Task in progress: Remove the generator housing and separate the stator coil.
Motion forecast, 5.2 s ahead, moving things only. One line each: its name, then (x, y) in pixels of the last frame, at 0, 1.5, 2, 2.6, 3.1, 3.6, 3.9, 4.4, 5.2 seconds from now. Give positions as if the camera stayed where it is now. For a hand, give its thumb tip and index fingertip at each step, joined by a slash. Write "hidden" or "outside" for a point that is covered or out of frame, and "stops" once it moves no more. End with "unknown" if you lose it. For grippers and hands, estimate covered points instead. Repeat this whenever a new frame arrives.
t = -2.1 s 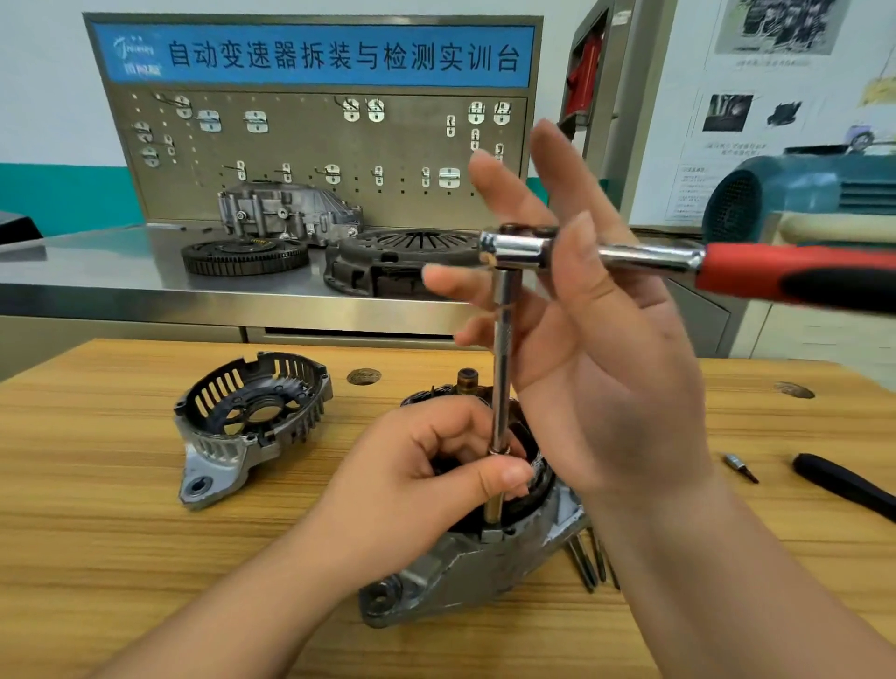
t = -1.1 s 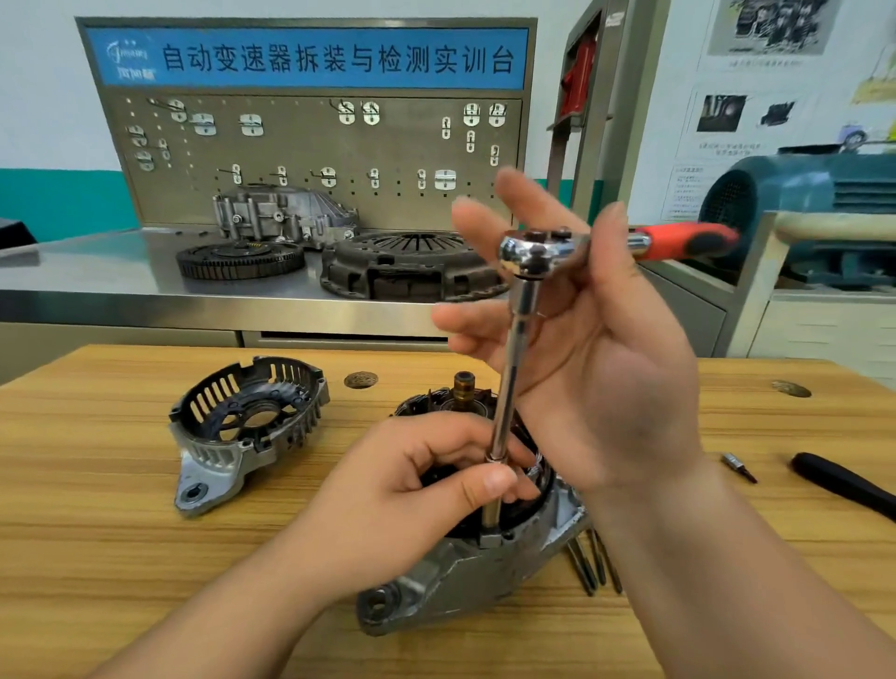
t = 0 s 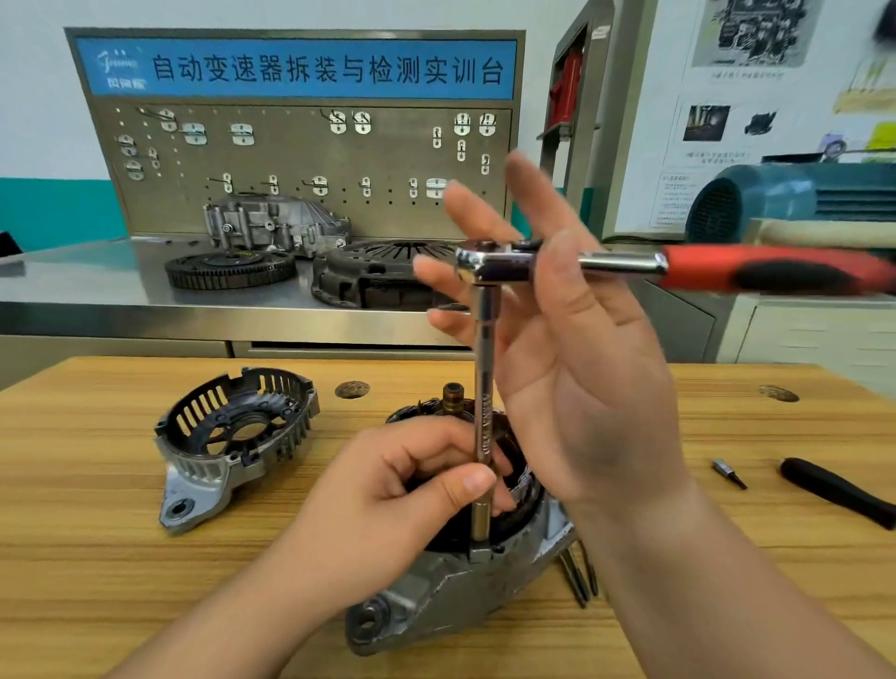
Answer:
red-handled ratchet wrench with extension and socket: (602, 263) (604, 293) (615, 284) (558, 258) (553, 262) (549, 262) (609, 270) (627, 259) (609, 282)
left hand: (495, 466)/(516, 469) (511, 477)/(520, 477) (515, 472)/(523, 476) (510, 473)/(531, 472) (510, 474)/(531, 468) (506, 474)/(533, 468) (514, 474)/(520, 480) (519, 475)/(535, 469) (518, 477)/(521, 483)
right hand: (536, 231)/(487, 173) (481, 245)/(485, 133) (556, 212)/(489, 145) (580, 227)/(461, 189) (582, 226)/(444, 196) (578, 231)/(440, 199) (534, 219)/(481, 154) (561, 210)/(477, 164) (480, 283)/(440, 248)

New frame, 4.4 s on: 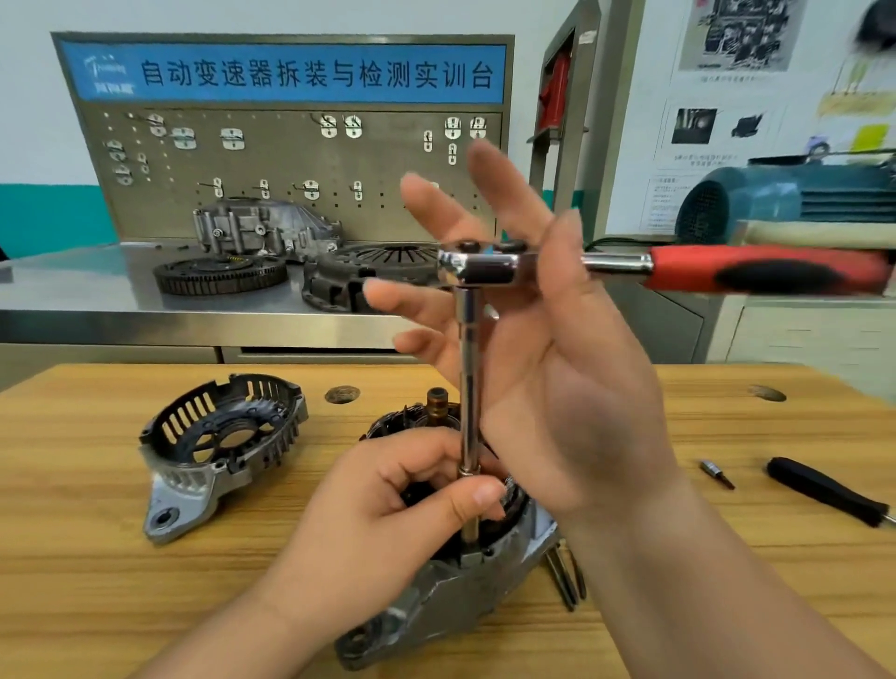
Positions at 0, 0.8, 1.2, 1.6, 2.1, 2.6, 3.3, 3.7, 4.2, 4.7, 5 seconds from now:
red-handled ratchet wrench with extension and socket: (599, 263) (586, 286) (579, 261) (580, 254) (572, 260) (568, 263) (583, 262) (561, 277) (588, 269) (595, 282) (593, 256)
left hand: (498, 480)/(516, 473) (497, 481)/(504, 487) (501, 484)/(510, 484) (496, 474)/(523, 459) (494, 476)/(512, 467) (490, 475)/(509, 460) (501, 486)/(510, 473) (497, 488)/(513, 460) (501, 486)/(514, 485) (499, 483)/(519, 470) (501, 486)/(517, 479)
right hand: (531, 216)/(449, 170) (459, 288)/(420, 253) (512, 230)/(450, 170) (540, 228)/(440, 182) (504, 227)/(447, 177) (486, 242)/(461, 167) (516, 231)/(446, 179) (476, 258)/(446, 182) (521, 237)/(465, 170) (429, 274)/(386, 243) (536, 216)/(459, 166)

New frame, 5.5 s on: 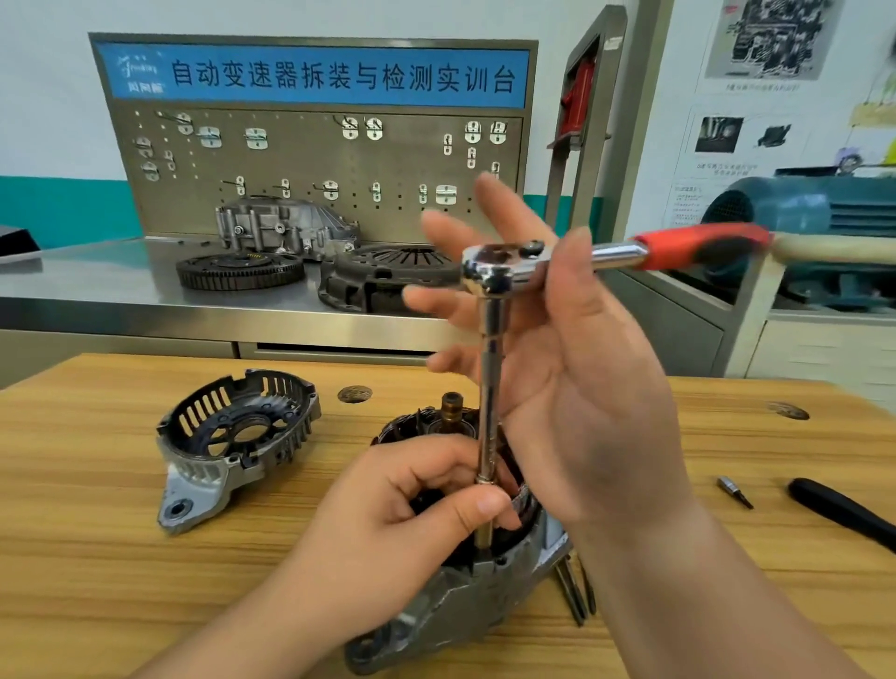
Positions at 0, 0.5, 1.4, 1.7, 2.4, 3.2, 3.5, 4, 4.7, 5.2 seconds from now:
red-handled ratchet wrench with extension and socket: (602, 256) (552, 266) (558, 261) (622, 279) (553, 261) (616, 288) (595, 248) (556, 257) (621, 290) (616, 271)
left hand: (508, 490)/(524, 486) (513, 500)/(531, 489) (503, 485)/(525, 482) (507, 498)/(509, 494) (507, 477)/(526, 487) (521, 491)/(523, 491) (516, 486)/(520, 504) (516, 485)/(527, 512) (514, 486)/(525, 498) (513, 483)/(525, 492)
right hand: (568, 251)/(467, 198) (587, 228)/(466, 202) (575, 244)/(475, 187) (523, 241)/(479, 177) (574, 232)/(448, 214) (473, 253)/(426, 261) (559, 236)/(470, 250) (578, 228)/(498, 251) (505, 275)/(468, 276) (513, 274)/(497, 232)

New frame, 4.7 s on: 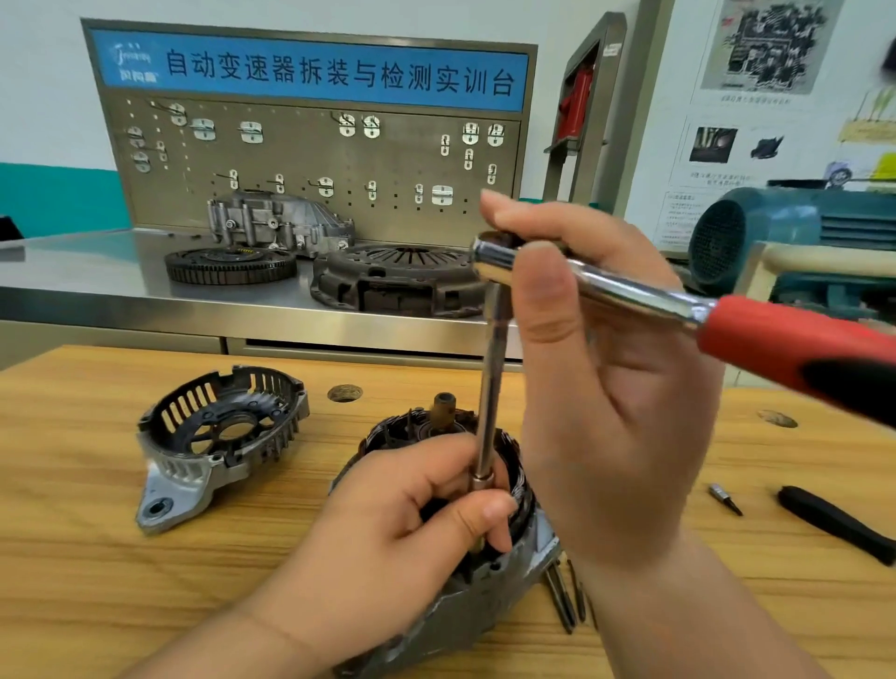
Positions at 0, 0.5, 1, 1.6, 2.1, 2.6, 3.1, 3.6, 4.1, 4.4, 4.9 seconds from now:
red-handled ratchet wrench with extension and socket: (623, 291) (620, 270) (623, 270) (621, 262) (623, 287) (630, 276) (631, 267) (623, 247) (621, 248) (556, 253) (607, 252)
left hand: (508, 491)/(520, 504) (508, 488)/(519, 497) (517, 497)/(518, 490) (504, 486)/(525, 481) (503, 486)/(523, 484) (511, 500)/(525, 493) (511, 502)/(527, 479) (507, 500)/(524, 493) (516, 500)/(523, 499) (507, 483)/(537, 471) (500, 480)/(534, 475)
right hand: (504, 273)/(466, 274) (514, 270)/(499, 226) (525, 263)/(501, 235) (538, 243)/(516, 229) (518, 268)/(523, 232) (527, 262)/(528, 234) (538, 248)/(518, 252) (551, 235)/(514, 243) (557, 230)/(515, 245) (567, 232)/(516, 249) (548, 236)/(496, 240)

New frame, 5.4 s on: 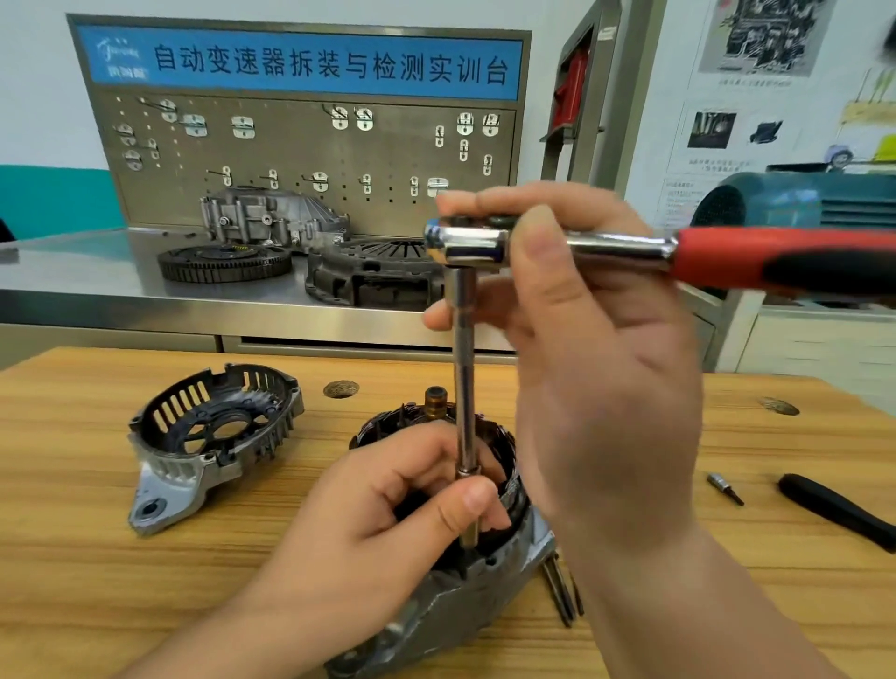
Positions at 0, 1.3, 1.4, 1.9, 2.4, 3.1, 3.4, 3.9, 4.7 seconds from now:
red-handled ratchet wrench with extension and socket: (602, 246) (538, 240) (598, 233) (593, 231) (589, 235) (632, 270) (535, 240) (549, 242) (627, 259)
left hand: (496, 478)/(515, 466) (497, 488)/(514, 484) (506, 491)/(517, 471) (499, 490)/(510, 489) (493, 483)/(513, 489) (499, 492)/(520, 478) (500, 488)/(522, 487) (507, 492)/(530, 471) (500, 495)/(521, 481)
right hand: (513, 222)/(475, 221) (549, 219)/(510, 222) (525, 215)/(485, 214) (525, 221)/(479, 221) (534, 228)/(499, 216) (518, 244)/(526, 204) (547, 216)/(495, 196) (557, 217)/(511, 203) (510, 239)/(512, 184)

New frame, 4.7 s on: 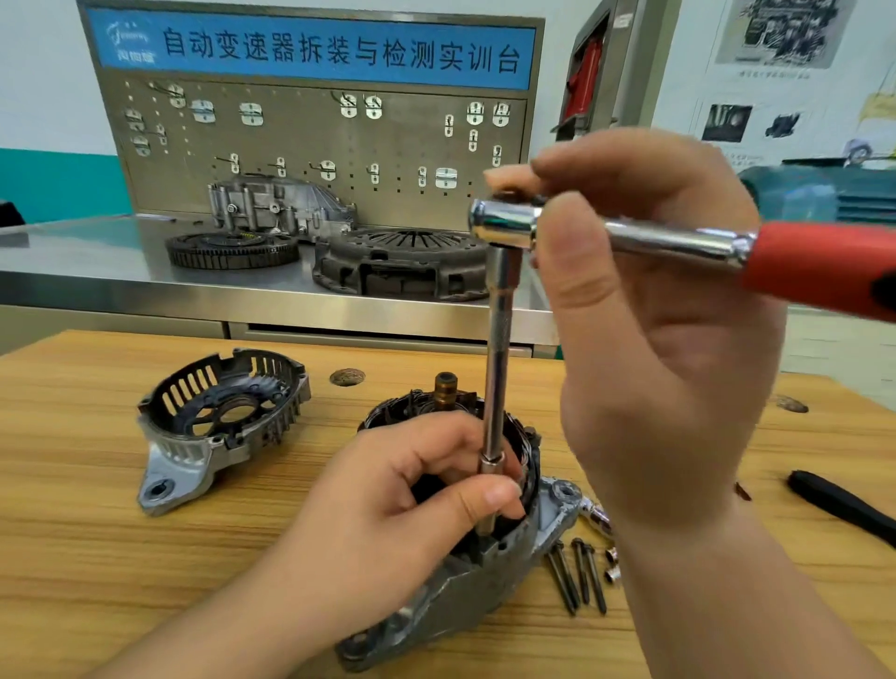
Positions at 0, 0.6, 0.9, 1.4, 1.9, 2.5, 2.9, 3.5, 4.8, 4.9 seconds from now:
red-handled ratchet wrench with extension and socket: (658, 239) (664, 223) (638, 207) (570, 222) (573, 215) (647, 215) (574, 217) (629, 204) (647, 220) (577, 217)
right hand: (536, 216)/(542, 156) (572, 188)/(564, 154) (575, 188)/(547, 121) (580, 189)/(541, 140) (583, 194)/(551, 149) (546, 195)/(533, 115) (582, 191)/(547, 158) (557, 195)/(531, 158) (565, 195)/(527, 186) (582, 194)/(546, 186)

